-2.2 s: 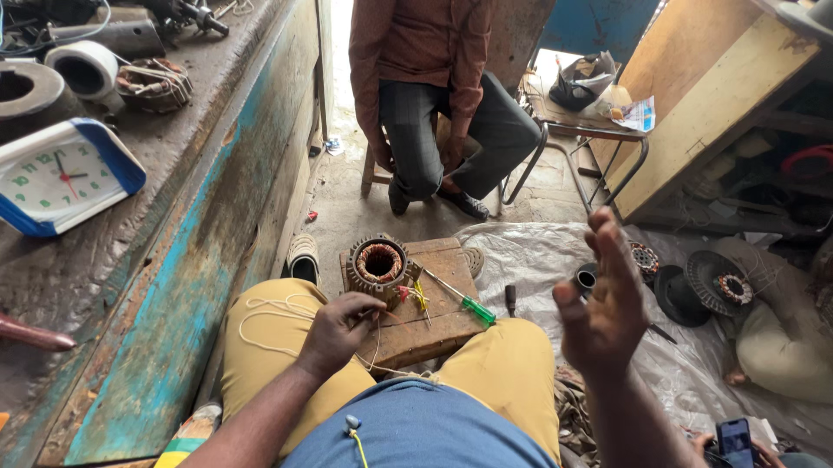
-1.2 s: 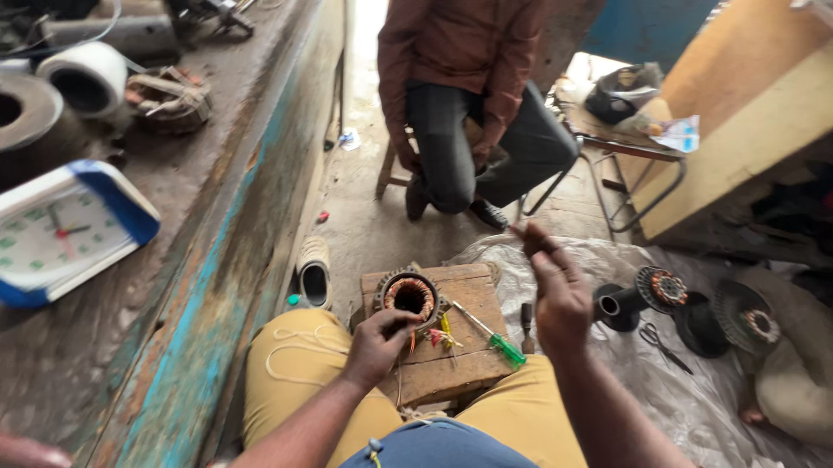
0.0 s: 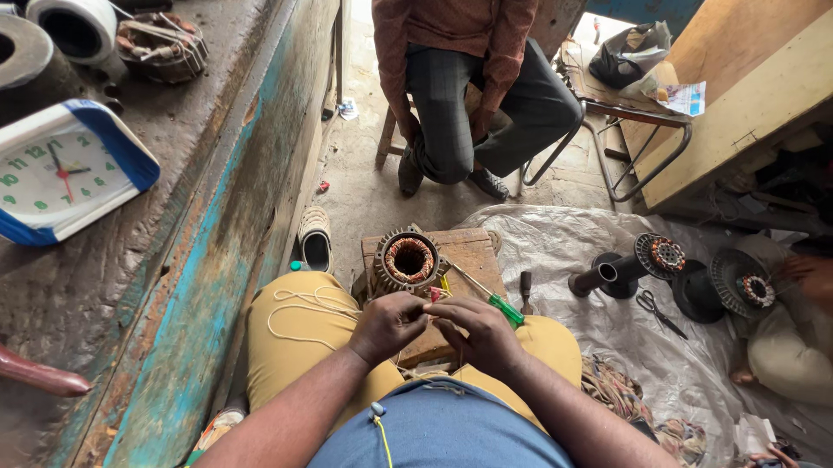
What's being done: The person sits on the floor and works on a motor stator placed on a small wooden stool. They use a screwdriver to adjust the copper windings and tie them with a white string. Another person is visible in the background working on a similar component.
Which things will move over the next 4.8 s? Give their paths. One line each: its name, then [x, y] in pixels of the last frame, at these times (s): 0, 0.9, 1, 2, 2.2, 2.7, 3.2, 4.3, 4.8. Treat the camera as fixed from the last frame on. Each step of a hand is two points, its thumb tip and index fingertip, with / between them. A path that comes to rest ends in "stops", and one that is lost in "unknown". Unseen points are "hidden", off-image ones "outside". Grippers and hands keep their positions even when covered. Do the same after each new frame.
left hand: [426, 315]/[425, 307] [425, 313]/[429, 302] [425, 312]/[429, 301] [417, 304]/[417, 294] [421, 305]/[421, 295] [423, 316]/[424, 306] [426, 300]/[429, 290] [456, 323]/[452, 310] [456, 324]/[450, 314]
right hand: [438, 326]/[428, 304] [450, 323]/[444, 311] [450, 323]/[444, 312] [530, 262]/[506, 249] [599, 316]/[570, 312] [557, 321]/[549, 310] [444, 425]/[420, 417] [480, 343]/[466, 325] [476, 328]/[481, 318]

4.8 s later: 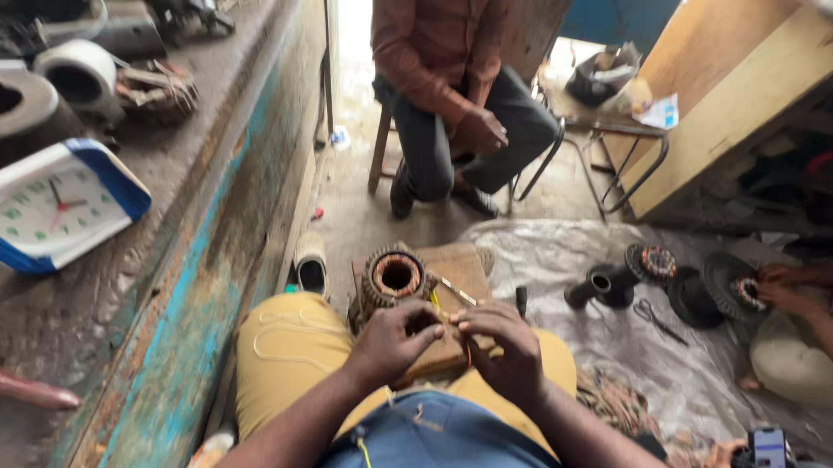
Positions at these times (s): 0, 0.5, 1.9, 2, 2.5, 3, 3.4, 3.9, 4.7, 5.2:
finned motor stator with copper windings: [394, 277] [394, 277] [407, 289] [411, 291] [421, 304] [415, 308] stops
white string: [299, 335] [309, 333] [367, 356] [367, 355] [379, 358] [390, 378] [393, 381] stops
left hand: [441, 331]/[436, 321] [433, 315]/[430, 287] [399, 271]/[410, 260] [403, 276]/[414, 259] [426, 332]/[434, 285] [418, 346]/[430, 297] [419, 344]/[428, 297] stops
right hand: [459, 333]/[463, 323] [462, 318]/[465, 315] [457, 298]/[463, 295] [453, 300]/[460, 298] [455, 324]/[465, 321] [445, 341]/[451, 336] [450, 342]/[455, 340] [454, 350]/[455, 343] [438, 341]/[442, 338] [440, 345]/[443, 340]

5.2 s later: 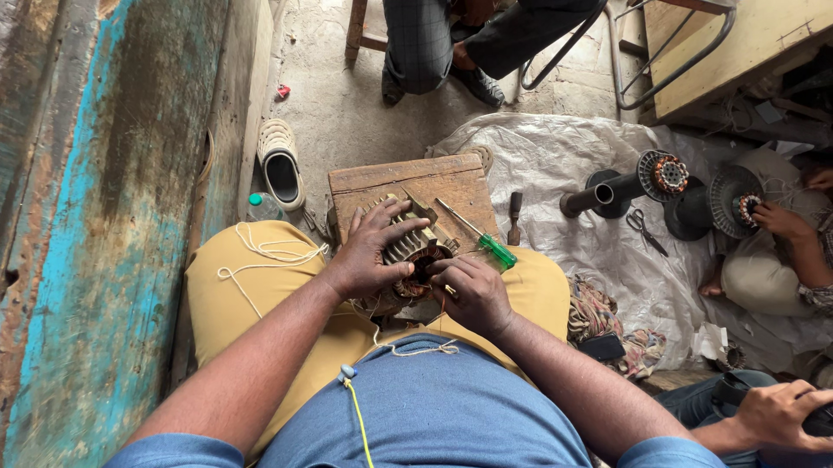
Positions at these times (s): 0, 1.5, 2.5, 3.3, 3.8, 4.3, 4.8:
finned motor stator with copper windings: [407, 247] [399, 224] [392, 199] [397, 206] stops
white string: [376, 331] [372, 294] [363, 285] [380, 274] [382, 281] stops
left hand: [410, 278]/[427, 223] [399, 209]/[418, 185] [395, 221]/[395, 206] [391, 219]/[390, 207] [396, 216]/[392, 203] stops
right hand: [435, 287]/[440, 283] [406, 226]/[408, 216] [395, 212]/[396, 198] [398, 215]/[401, 203] [400, 220]/[402, 207] [401, 220]/[396, 208] [396, 227]/[396, 211]

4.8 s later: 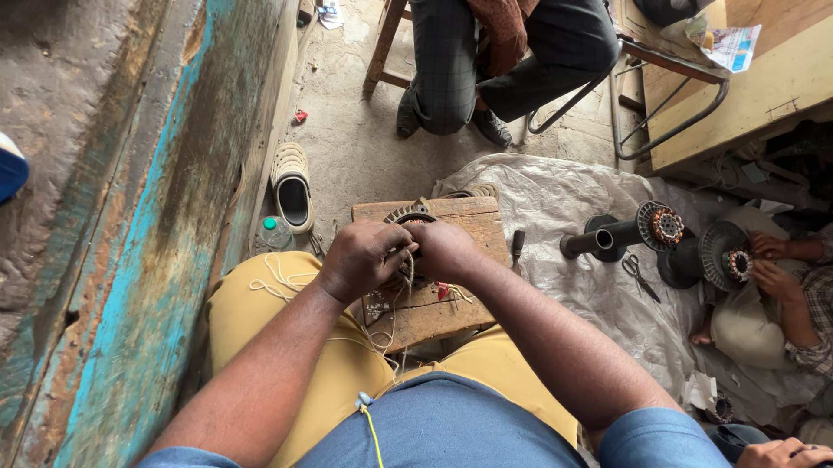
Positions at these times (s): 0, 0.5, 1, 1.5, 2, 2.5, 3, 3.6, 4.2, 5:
left hand: [412, 250]/[405, 243] [411, 252]/[403, 243] [408, 249]/[401, 241] [405, 250]/[401, 238] [404, 248]/[400, 234] [406, 248]/[402, 236] [407, 250]/[406, 242] [406, 256]/[406, 244] [411, 254]/[410, 243] [404, 258]/[400, 200]
right hand: [404, 259]/[405, 242] [407, 257]/[406, 244] [410, 254]/[404, 242] [413, 259]/[405, 248] [412, 255]/[403, 242] [404, 252]/[399, 237] [414, 256]/[408, 240] [413, 258]/[406, 244] [420, 255]/[415, 242] [417, 260]/[421, 251]

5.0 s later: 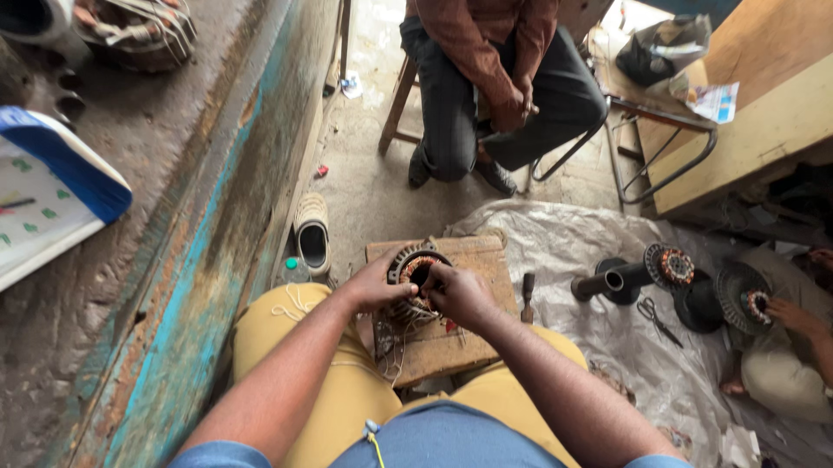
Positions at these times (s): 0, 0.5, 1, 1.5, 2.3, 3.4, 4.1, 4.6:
finned motor stator with copper windings: [416, 277] [419, 310] [417, 315] [418, 312] [413, 288] stops
white string: [391, 354] [302, 324] [298, 318] [300, 318] [372, 351] [375, 355] stops
left hand: [414, 289]/[409, 237] [410, 359]/[415, 286] [401, 374]/[418, 300] [406, 367]/[420, 294] [399, 313]/[401, 246] [407, 321]/[409, 254] stops
right hand: [425, 290]/[428, 282] [434, 346]/[435, 341] [437, 361]/[440, 357] [447, 354]/[449, 348] [428, 301]/[428, 294] [426, 308]/[431, 304] [422, 308]/[424, 302] [425, 311]/[423, 304]

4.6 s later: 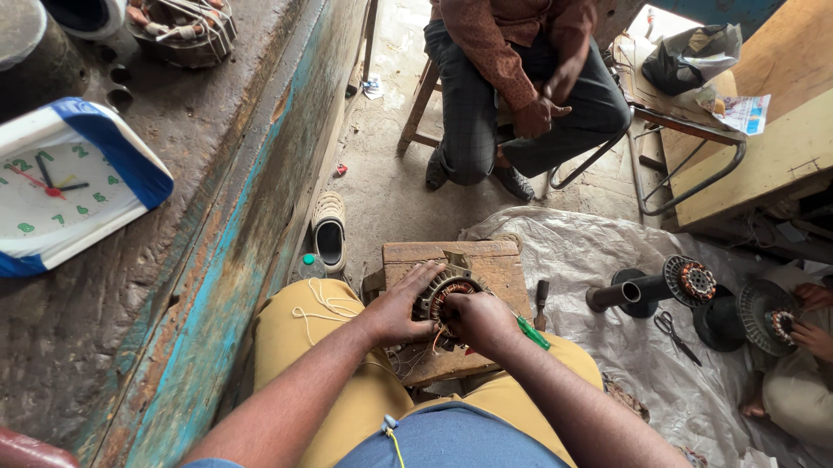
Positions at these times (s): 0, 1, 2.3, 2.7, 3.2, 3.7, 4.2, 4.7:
finned motor stator with copper windings: [448, 298] [448, 302] [448, 281] [438, 274] [428, 280] [435, 273] [440, 263] [433, 285]
white string: [404, 361] [402, 354] [425, 351] [414, 351] [408, 341] [405, 320] [410, 298] [410, 307]
left hand: [437, 330]/[442, 262] [433, 327]/[440, 261] [436, 299]/[439, 245] [457, 311]/[441, 279] [410, 278]/[412, 269] [393, 274]/[383, 274] [437, 267]/[436, 258] [418, 276]/[403, 272]
right hand: [452, 321]/[450, 313] [454, 329]/[452, 316] [455, 302]/[455, 298] [444, 297]/[445, 286] [439, 290]/[426, 280] [447, 317]/[454, 304] [482, 308]/[484, 300] [471, 320]/[480, 292]

